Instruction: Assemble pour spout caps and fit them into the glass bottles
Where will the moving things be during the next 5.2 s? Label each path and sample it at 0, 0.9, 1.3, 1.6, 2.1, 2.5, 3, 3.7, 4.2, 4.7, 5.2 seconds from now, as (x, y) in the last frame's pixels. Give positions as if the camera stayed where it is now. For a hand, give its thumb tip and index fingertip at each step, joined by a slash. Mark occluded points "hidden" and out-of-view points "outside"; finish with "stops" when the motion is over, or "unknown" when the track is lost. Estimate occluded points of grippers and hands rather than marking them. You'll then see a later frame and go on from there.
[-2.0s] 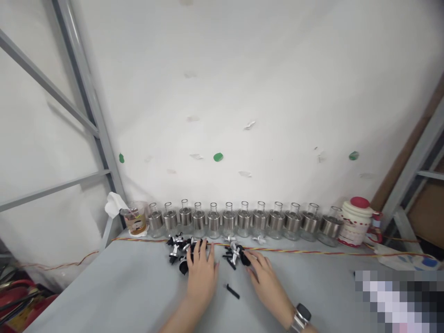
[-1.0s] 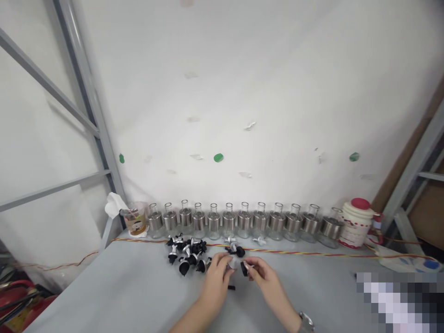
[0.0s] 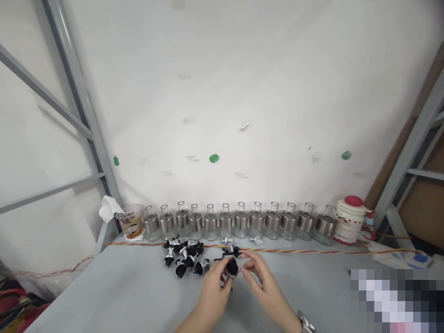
silver pour spout: (230, 271) (236, 288) (239, 289) (238, 288) (238, 289) (240, 298) (241, 290) (238, 278) (243, 282) (241, 279) (238, 279)
black round stopper: (232, 267) (236, 280) (239, 280) (237, 279) (237, 279) (239, 289) (240, 283) (243, 277) (250, 283) (245, 276) (243, 278)
left hand: (229, 279)/(234, 261) (241, 295)/(235, 273) (242, 296)/(236, 280) (240, 294)/(234, 280) (241, 295)/(234, 275) (242, 306)/(237, 292) (244, 297)/(237, 290) (235, 287)/(241, 281) (238, 293)/(238, 284) (237, 283)/(238, 298) (234, 273)/(234, 293)
right hand: (247, 271)/(242, 255) (246, 300)/(231, 275) (249, 299)/(237, 282) (242, 300)/(233, 276) (242, 300)/(234, 277) (245, 310)/(242, 298) (248, 304)/(244, 293) (242, 271)/(247, 284) (243, 265)/(248, 284) (242, 267)/(245, 281) (243, 270)/(245, 283)

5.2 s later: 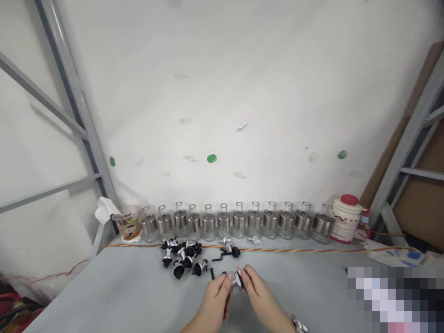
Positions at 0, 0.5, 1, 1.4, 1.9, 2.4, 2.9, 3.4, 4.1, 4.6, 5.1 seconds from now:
silver pour spout: (236, 279) (234, 275) (225, 269) (237, 294) (232, 286) (227, 279) (206, 253) (218, 255) (216, 258) (221, 264) (233, 272)
black round stopper: (241, 278) (240, 275) (224, 272) (237, 290) (236, 287) (227, 272) (200, 252) (211, 257) (215, 255) (219, 264) (224, 274)
tiny black plug: (224, 273) (224, 273) (224, 273) (224, 273) (224, 273) (224, 273) (224, 273) (231, 271) (241, 267) (245, 263) (242, 272)
left hand: (232, 274)/(232, 293) (229, 269)/(230, 266) (229, 272)/(232, 266) (241, 290)/(244, 292) (237, 278)/(239, 286) (223, 265)/(232, 278) (202, 243)/(208, 254) (208, 249)/(218, 248) (209, 251)/(212, 256) (228, 270)/(220, 253) (236, 282)/(235, 270)
right hand: (241, 270)/(243, 283) (243, 270)/(244, 281) (234, 288)/(241, 296) (237, 307)/(245, 299) (229, 300)/(240, 294) (233, 278)/(240, 283) (238, 279)/(233, 273) (233, 284)/(228, 285) (244, 269)/(237, 269) (244, 260)/(244, 265) (244, 264)/(239, 250)

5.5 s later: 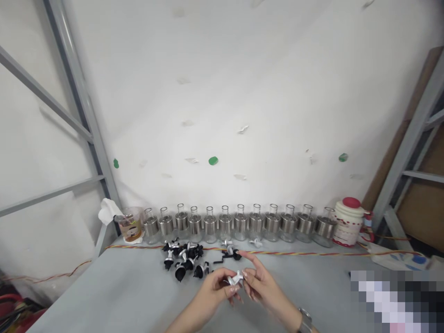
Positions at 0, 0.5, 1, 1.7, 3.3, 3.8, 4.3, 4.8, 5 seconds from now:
silver pour spout: (236, 278) (208, 248) (217, 264) (230, 288) hidden (231, 281) (229, 286) stops
black round stopper: (221, 273) (215, 271) (210, 268) hidden hidden (225, 283) hidden hidden hidden
short black tube: (225, 292) (225, 292) (229, 287) (236, 278) hidden (243, 270) (237, 284) stops
left hand: (238, 289)/(238, 280) (212, 252)/(210, 248) (225, 269)/(219, 260) (237, 288)/(240, 288) unknown
right hand: (244, 271)/(238, 255) (226, 297)/(224, 281) (236, 284)/(234, 287) (244, 274)/(244, 274) (236, 284)/(239, 288) (250, 261)/(250, 276) (242, 277)/(246, 294) (241, 281)/(244, 296) (243, 282)/(244, 295)

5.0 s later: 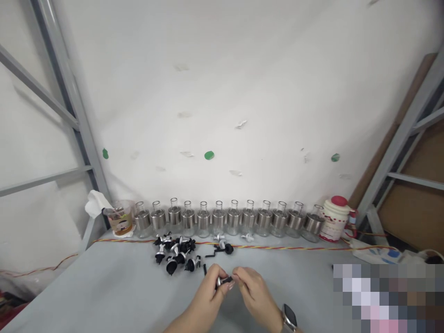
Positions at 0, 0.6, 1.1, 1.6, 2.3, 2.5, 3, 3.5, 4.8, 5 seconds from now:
black round stopper: (228, 249) (228, 249) (228, 249) (228, 249) (228, 249) (229, 249) (254, 241) hidden (221, 272) (218, 269)
left hand: (229, 283)/(227, 285) (227, 277)/(225, 286) (226, 276)/(221, 281) (225, 273)/(222, 282) (186, 247)/(183, 238) (196, 250)/(194, 231) (203, 260)/(210, 246) (206, 261)/(213, 248) (228, 280)/(221, 252) (224, 276)/(220, 253)
right hand: (234, 275)/(234, 288) (234, 277)/(233, 288) (231, 274)/(233, 289) (233, 275)/(231, 284) (234, 257)/(230, 246) (230, 252)/(227, 245) (248, 240)/(251, 231) (244, 238)/(245, 241) (229, 280)/(226, 254) (226, 282)/(226, 255)

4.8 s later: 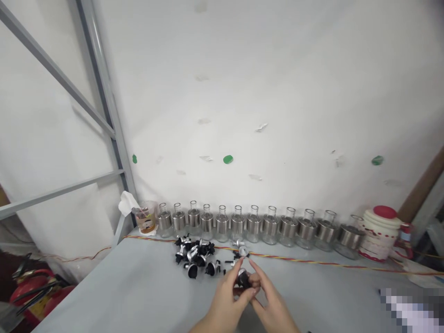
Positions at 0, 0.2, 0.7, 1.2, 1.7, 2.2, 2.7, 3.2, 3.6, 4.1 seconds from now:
black round stopper: (243, 279) (240, 276) (241, 284) (224, 260) (219, 253) (219, 254) (232, 267) (239, 270) (244, 279) (238, 281)
silver pour spout: hidden hidden (240, 277) hidden hidden hidden hidden hidden (245, 286) (249, 276)
left hand: (252, 289)/(242, 258) (247, 284)/(242, 259) (248, 290)/(247, 286) (233, 259)/(233, 257) (217, 244)/(227, 249) (219, 246)/(230, 247) (244, 272)/(240, 266) (245, 268)/(243, 266) (242, 263)/(246, 274) (252, 286)/(249, 274)
right hand: (252, 289)/(248, 262) (250, 291)/(248, 263) (249, 293)/(245, 262) (252, 282)/(247, 258) (251, 258)/(247, 257) (261, 274)/(260, 275) (263, 275)/(258, 275) (261, 270)/(255, 271) (251, 274)/(251, 274) (256, 269)/(252, 270)

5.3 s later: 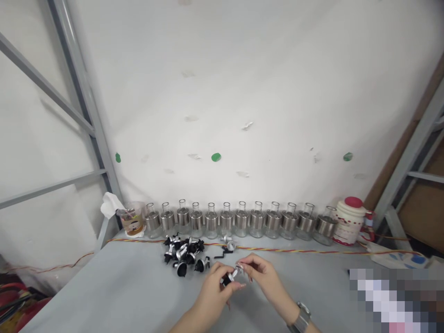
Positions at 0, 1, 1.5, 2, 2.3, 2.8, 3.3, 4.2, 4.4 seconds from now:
short black tube: (214, 276) (214, 276) (214, 276) (224, 280) (248, 266) (242, 269) (238, 273) (236, 268) (237, 276)
black round stopper: (226, 279) (225, 279) (209, 264) (195, 251) (213, 270) (221, 280) (218, 278) hidden hidden
silver pour spout: (235, 273) (233, 272) (196, 241) (201, 245) (217, 262) (228, 275) (225, 273) (222, 273) (228, 277)
left hand: (241, 283)/(239, 275) (236, 281)/(237, 274) (195, 237)/(198, 239) (205, 244)/(203, 244) (215, 247)/(220, 261) (242, 278)/(234, 277) (242, 280)/(231, 277) (234, 281)/(224, 273) (237, 284)/(231, 279)
right hand: (241, 265)/(240, 266) (246, 279)/(232, 260) (235, 271)/(227, 255) (222, 271)/(222, 272) (244, 256)/(251, 264) (242, 258)/(246, 253) (239, 264)/(239, 261) (242, 265)/(245, 260) (243, 268)/(246, 263)

